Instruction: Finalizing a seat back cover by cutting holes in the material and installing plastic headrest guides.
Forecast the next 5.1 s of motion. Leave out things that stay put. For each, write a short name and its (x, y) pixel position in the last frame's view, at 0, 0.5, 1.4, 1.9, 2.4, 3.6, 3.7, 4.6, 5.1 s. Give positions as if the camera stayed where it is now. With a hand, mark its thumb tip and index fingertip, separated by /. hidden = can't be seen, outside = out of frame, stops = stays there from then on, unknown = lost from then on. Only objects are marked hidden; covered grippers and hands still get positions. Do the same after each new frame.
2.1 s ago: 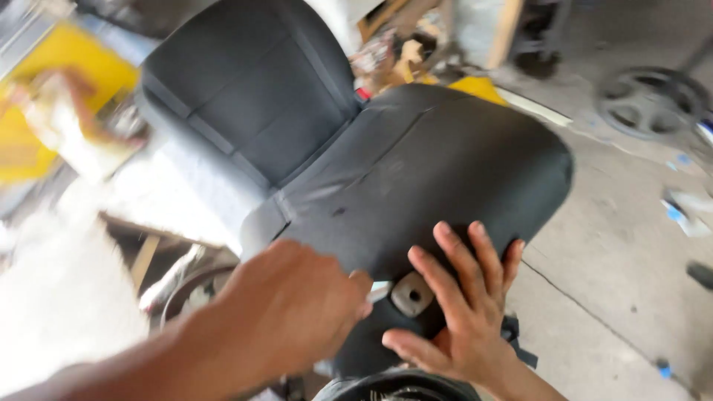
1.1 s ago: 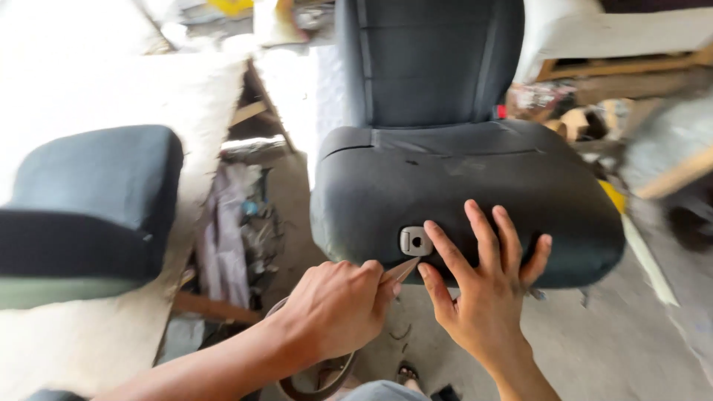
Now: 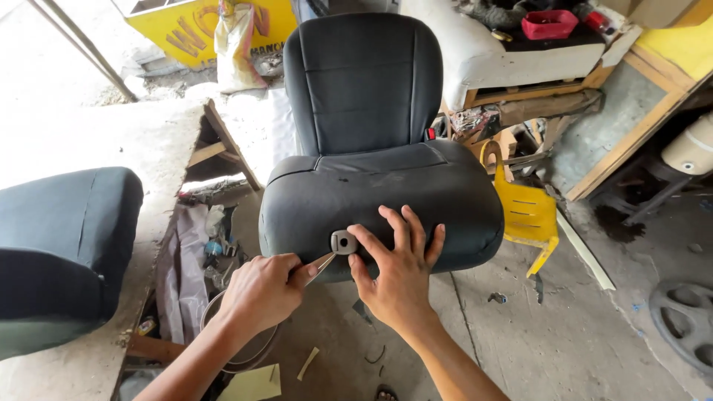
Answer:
scissors with maroon handles: (310, 271) (298, 274) (278, 331) (333, 352) (364, 309) (374, 373) (385, 364) (443, 373) outside
black car seat with grey headrest guides: (373, 167) (357, 170) (349, 181) (334, 190) (358, 174) (324, 215) (322, 218) (362, 191) (356, 193)
left hand: (312, 266)/(289, 288) (307, 262)/(294, 283) (289, 314)/(269, 341) (335, 335)/(320, 360) (364, 297)/(371, 329) (359, 360)/(372, 366) (376, 354)/(387, 361) (462, 376)/(459, 386) (422, 380)/(424, 398)
right hand: (353, 258)/(351, 232) (359, 252)/(350, 231) (369, 261)/(357, 257) (360, 303)/(357, 250) (413, 299)/(367, 279) unknown

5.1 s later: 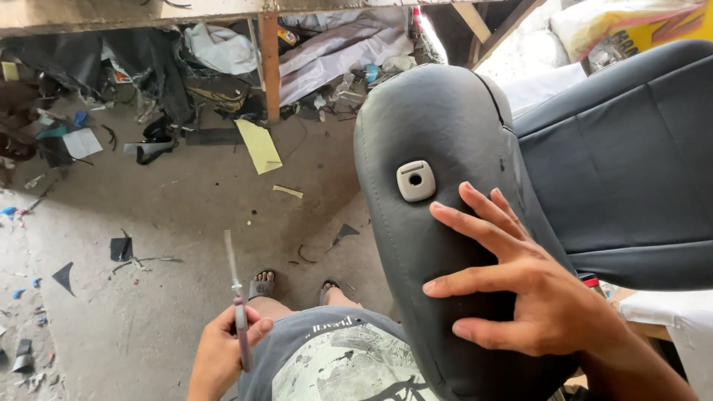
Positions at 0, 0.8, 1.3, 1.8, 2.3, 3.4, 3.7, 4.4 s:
scissors with maroon handles: (238, 303) (341, 343) (356, 345) (347, 322) (353, 321) (365, 351) stops
left hand: (274, 323)/(257, 327) (316, 364)/(285, 356) (317, 364)/(299, 363) (341, 330)/(302, 328) (345, 333)/(305, 332) (356, 366)/(325, 378) (325, 337)/(314, 373) (320, 337)/(308, 375)
right hand: (457, 327)/(429, 295) (446, 316)/(431, 300) (444, 312)/(431, 298) (459, 310)/(443, 291) (457, 305)/(444, 289) (448, 303)/(443, 287) (451, 298)/(459, 295) (450, 294)/(453, 288)

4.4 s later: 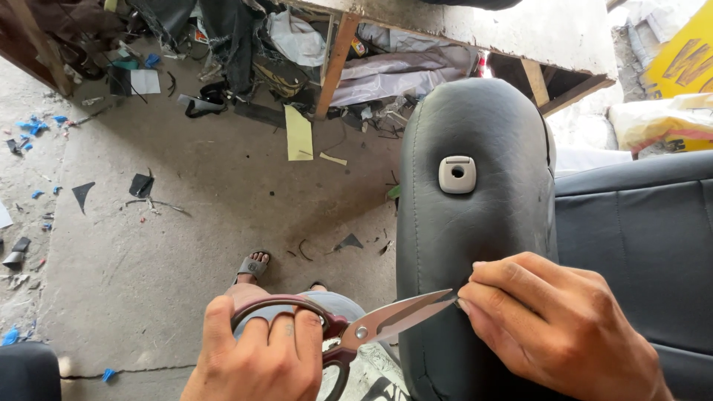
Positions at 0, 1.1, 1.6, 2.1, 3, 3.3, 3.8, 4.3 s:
scissors with maroon handles: (356, 334) (360, 323) (356, 303) (362, 283) (377, 247) (405, 242) (423, 240) (443, 236)
small yellowish foam scrap: hidden hidden (453, 298) (456, 300) (470, 308) (499, 316) (517, 323) (522, 323)
left hand: (320, 303)/(295, 337) (318, 306)/(300, 335) (315, 276)/(299, 302) (324, 240)/(307, 255) (355, 204)/(348, 199) (392, 210)/(373, 198) (406, 200)/(396, 187) (446, 186)/(429, 163)
right hand: (466, 299)/(470, 295) (457, 292)/(464, 291) (468, 298)/(471, 292) (473, 300)/(472, 296) (498, 320)/(488, 311) (528, 331)/(517, 322) (530, 336)/(538, 323) (531, 331)/(536, 323)

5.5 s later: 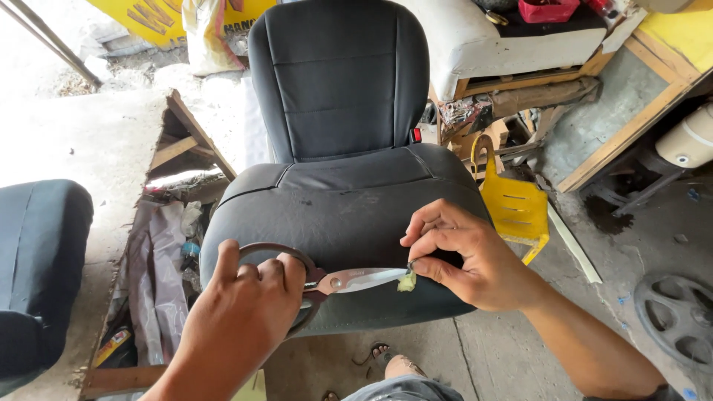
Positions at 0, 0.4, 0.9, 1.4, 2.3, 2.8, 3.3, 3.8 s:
scissors with maroon handles: (331, 283) (334, 270) (332, 260) (334, 253) (297, 224) (295, 218) (280, 211) (280, 204)
small yellowish foam scrap: (407, 282) (405, 281) (404, 278) (408, 275) (398, 265) (398, 267) (399, 268) (381, 346)
left hand: (284, 273)/(279, 266) (281, 258)/(289, 252) (278, 250)/(289, 245) (278, 243)/(301, 231) (271, 245)/(264, 228) (272, 236)/(266, 221) (267, 231)/(258, 224) (267, 224)/(257, 213)
right hand: (411, 267)/(411, 270) (412, 266)/(408, 271) (408, 262)/(404, 263) (413, 254)/(411, 258) (402, 270)/(402, 266) (419, 257)/(415, 273) (411, 265)/(415, 267) (405, 257)/(401, 252)

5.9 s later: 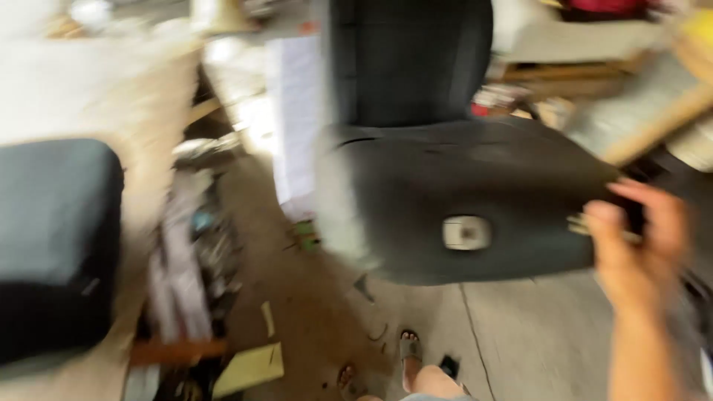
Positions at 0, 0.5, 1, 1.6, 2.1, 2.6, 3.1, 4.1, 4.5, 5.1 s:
black car seat with grey headrest guides: (446, 156) (482, 134) (531, 113) (537, 122) (545, 102) (574, 82) (552, 75) (589, 76) (583, 55) (604, 47)
right hand: (590, 205)/(614, 192) (586, 195)/(608, 186) (592, 176)/(572, 157) (613, 213)/(605, 185) (579, 222)/(611, 173) (599, 205)/(612, 160) (608, 190)/(604, 158) (626, 146)/(619, 139) (611, 141)/(617, 139) (641, 97)/(644, 72)

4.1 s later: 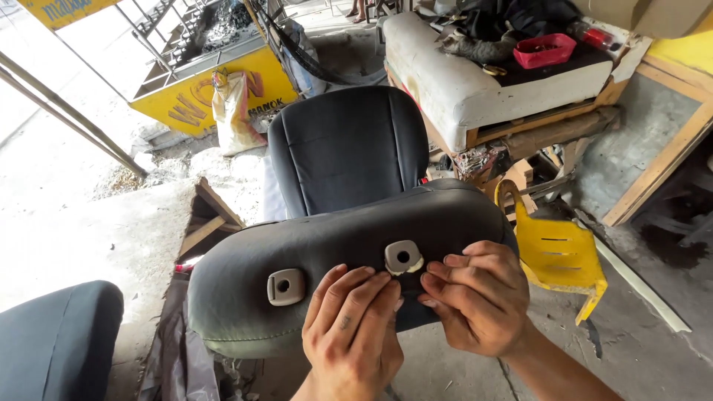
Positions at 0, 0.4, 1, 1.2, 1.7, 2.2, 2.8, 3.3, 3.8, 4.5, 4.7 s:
black car seat with grey headrest guides: (351, 234) (350, 210) (345, 211) (349, 203) (346, 203) (336, 206) (352, 198) (342, 195) (341, 175) (325, 174) (317, 181)
left hand: (385, 296)/(399, 287) (389, 273)/(397, 273) (402, 252)/(382, 227) (404, 248)/(387, 218) (400, 248)/(399, 231) (407, 259)/(382, 217) (402, 248)/(398, 244) (384, 238)/(395, 228) (389, 208)/(388, 211) (377, 236)/(391, 233) (388, 258)/(373, 263)
right hand: (426, 292)/(425, 281) (418, 284)/(432, 277) (417, 243)/(421, 213) (414, 239)/(417, 213) (414, 256)/(417, 210) (391, 303)/(409, 207) (414, 257)/(414, 216) (417, 235)/(403, 216) (417, 239)/(414, 236) (393, 206)/(409, 166) (381, 214)/(397, 164)

